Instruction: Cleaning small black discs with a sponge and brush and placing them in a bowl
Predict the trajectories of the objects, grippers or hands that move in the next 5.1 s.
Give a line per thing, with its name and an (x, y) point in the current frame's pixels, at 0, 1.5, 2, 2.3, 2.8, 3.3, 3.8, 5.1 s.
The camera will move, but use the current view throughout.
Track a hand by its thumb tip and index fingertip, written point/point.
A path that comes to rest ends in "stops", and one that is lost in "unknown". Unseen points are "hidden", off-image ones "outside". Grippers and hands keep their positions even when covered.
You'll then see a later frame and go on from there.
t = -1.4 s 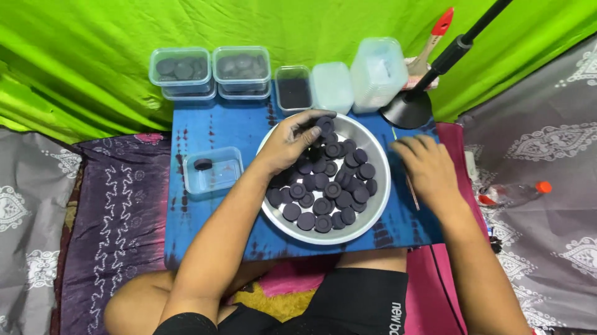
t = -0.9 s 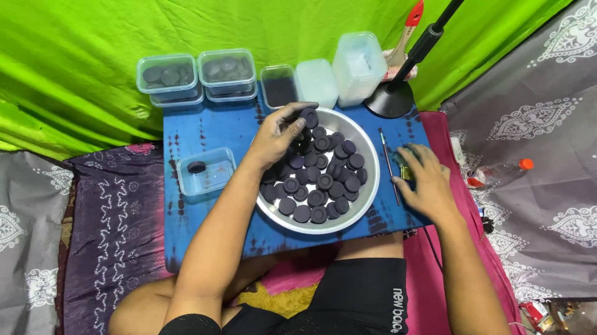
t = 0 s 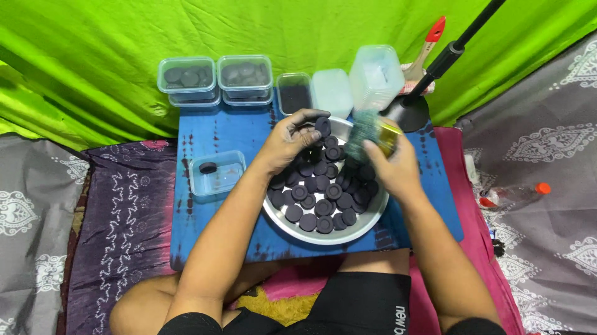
green scouring sponge with gold block: (371, 136) (346, 136) (347, 139) (344, 139) (351, 134) stops
left hand: (322, 133)/(326, 113) (327, 142)/(323, 122) (326, 140)/(322, 123) (324, 136)/(320, 118) (329, 139)/(326, 123) (329, 140)/(328, 125) (331, 140)/(330, 124) (333, 143)/(334, 126)
right hand: (365, 144)/(373, 120) (342, 141)/(344, 129) (340, 142)/(345, 132) (338, 143)/(345, 132) (345, 139)/(351, 128) (347, 136)/(354, 125) (347, 140)/(355, 131) (347, 141)/(357, 131)

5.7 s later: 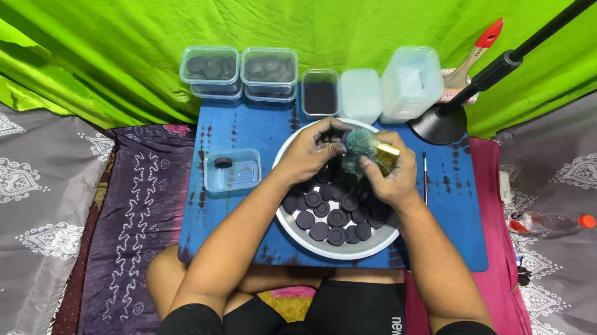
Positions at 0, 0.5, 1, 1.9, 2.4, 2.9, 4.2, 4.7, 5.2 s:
green scouring sponge with gold block: (368, 152) (385, 140) (373, 141) (324, 293) (324, 295) (310, 305) (304, 317) (316, 306) (306, 318)
small black disc: (344, 138) (351, 143) (344, 138) (291, 293) (289, 313) (282, 282) (283, 289) (286, 310) (282, 293)
left hand: (351, 146)/(352, 128) (356, 152)/(357, 132) (351, 147)/(355, 129) (294, 314)/(297, 277) (299, 329)/(293, 295) (298, 303)/(294, 275) (278, 297)/(288, 272) (296, 329)/(296, 295) (288, 298)/(288, 275)
right hand: (360, 156)/(372, 143) (380, 142)/(391, 130) (368, 146)/(378, 131) (322, 301)/(325, 283) (323, 299)/(329, 290) (306, 311)/(313, 301) (302, 322)/(307, 312) (316, 310)/(319, 299) (305, 327)/(308, 315)

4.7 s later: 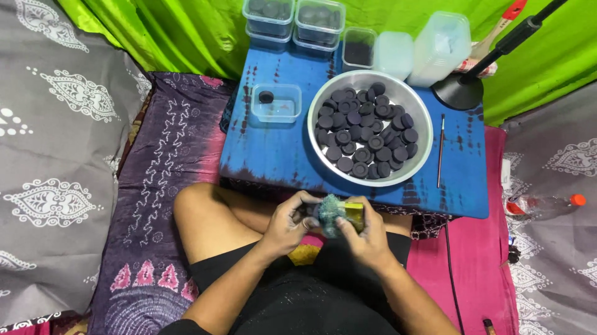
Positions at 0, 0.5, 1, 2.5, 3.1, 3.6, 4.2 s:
green scouring sponge with gold block: (340, 215) (330, 223) (339, 216) (329, 220) (335, 213) (320, 187) (290, 144)
small black disc: (316, 210) (312, 201) (318, 211) (313, 198) (313, 201) (298, 192) (271, 148)
left hand: (325, 223)/(324, 202) (317, 204)/(318, 188) (326, 223)/(326, 201) (315, 204)/(317, 188) (318, 209)/(317, 190) (302, 202)/(298, 185) (275, 153)/(271, 143)
right hand: (340, 218)/(343, 210) (329, 230)/(332, 221) (339, 221)/(342, 211) (326, 225)/(331, 217) (334, 217)/(341, 208) (316, 192)/(326, 180) (288, 149)/(296, 141)

